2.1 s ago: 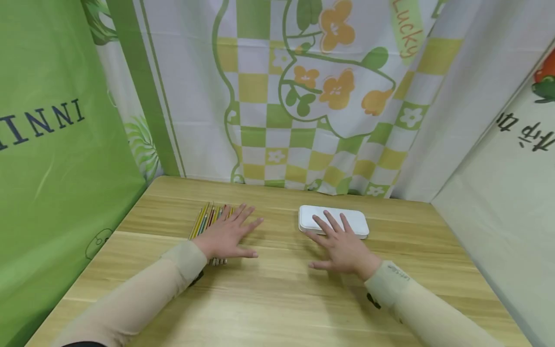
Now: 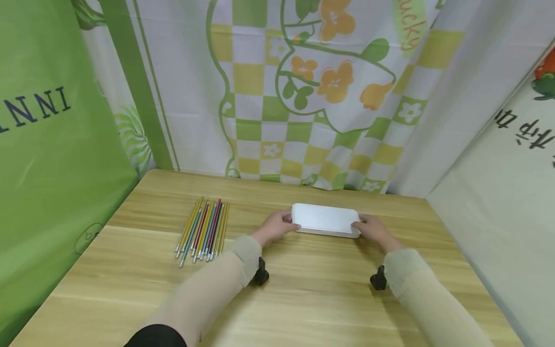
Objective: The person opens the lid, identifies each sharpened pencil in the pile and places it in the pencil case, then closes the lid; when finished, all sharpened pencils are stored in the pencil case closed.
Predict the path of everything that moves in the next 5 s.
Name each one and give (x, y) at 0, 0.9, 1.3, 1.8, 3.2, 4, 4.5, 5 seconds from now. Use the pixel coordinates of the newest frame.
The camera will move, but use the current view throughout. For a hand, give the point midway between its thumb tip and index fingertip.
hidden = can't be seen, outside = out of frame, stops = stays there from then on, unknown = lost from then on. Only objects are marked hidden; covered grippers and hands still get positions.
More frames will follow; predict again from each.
white hinged pencil case: (325, 220) (316, 230) (309, 233) (306, 231) (301, 228) (302, 235) (304, 234) (305, 232)
left hand: (302, 220) (291, 233) (284, 228) (284, 228) (281, 225) (281, 231) (277, 234) (277, 239)
right hand: (357, 219) (348, 229) (343, 233) (333, 224) (314, 230) (313, 223) (315, 202) (315, 198)

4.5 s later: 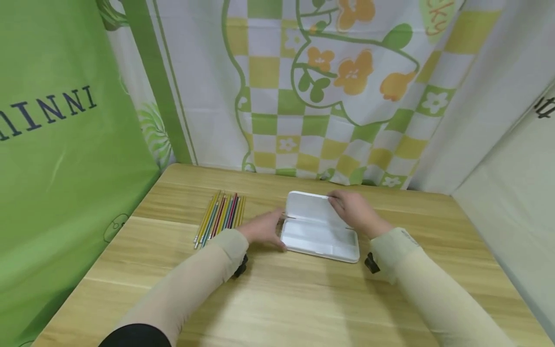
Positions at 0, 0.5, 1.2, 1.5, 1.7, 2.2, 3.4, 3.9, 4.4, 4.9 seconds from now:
left hand: (292, 229) (292, 234) (290, 235) (287, 232) (287, 232) (286, 230) (233, 203) (211, 205) (209, 215) (209, 218)
right hand: (331, 198) (331, 193) (329, 193) (350, 199) (356, 215) (345, 232) stops

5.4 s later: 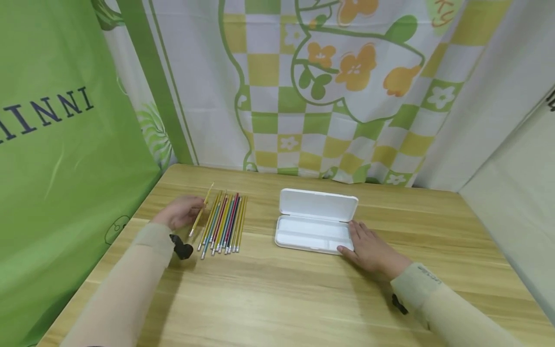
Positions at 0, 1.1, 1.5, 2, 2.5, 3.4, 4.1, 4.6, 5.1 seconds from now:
sharpened yellow pencil: (201, 209) (278, 220) (295, 222) (302, 223) (310, 226) (318, 234) (312, 232) stops
left hand: (214, 204) (287, 216) (301, 221) (308, 222) (314, 225) (323, 227) (265, 208) (229, 203) (222, 209)

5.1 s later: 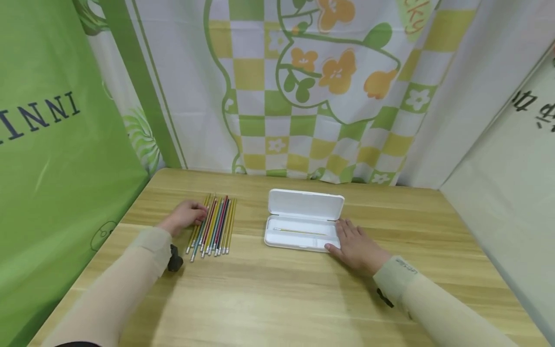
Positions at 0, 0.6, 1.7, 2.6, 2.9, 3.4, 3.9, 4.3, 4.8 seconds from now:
teal pencil: (200, 233) (200, 233) (200, 233) (205, 223) (208, 215) (220, 206) (242, 208) (263, 213) (283, 215)
unsharpened yellow pencil: (197, 224) (194, 221) hidden hidden hidden hidden hidden (185, 222) (185, 222)
left hand: (211, 212) (207, 215) (209, 221) (216, 206) (216, 197) (225, 191) (253, 197) (274, 205) (288, 214)

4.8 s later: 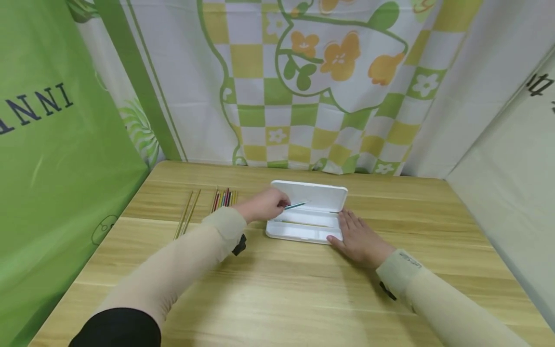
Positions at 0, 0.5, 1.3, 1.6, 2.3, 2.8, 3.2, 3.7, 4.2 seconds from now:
teal pencil: (284, 208) (302, 214) (312, 220) (315, 221) (304, 221) stops
left hand: (289, 207) (306, 213) (315, 219) (314, 221) (297, 216) (243, 193) (220, 197) (222, 202) (216, 208)

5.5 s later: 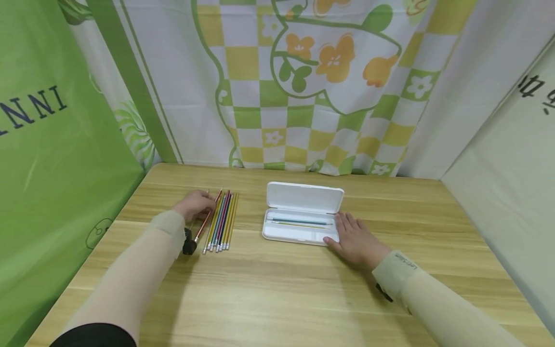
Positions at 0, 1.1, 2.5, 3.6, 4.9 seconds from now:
red pencil: (208, 216) (250, 208) (310, 213) (307, 225) (300, 224)
left hand: (222, 205) (264, 204) (317, 214) (313, 217) (223, 195)

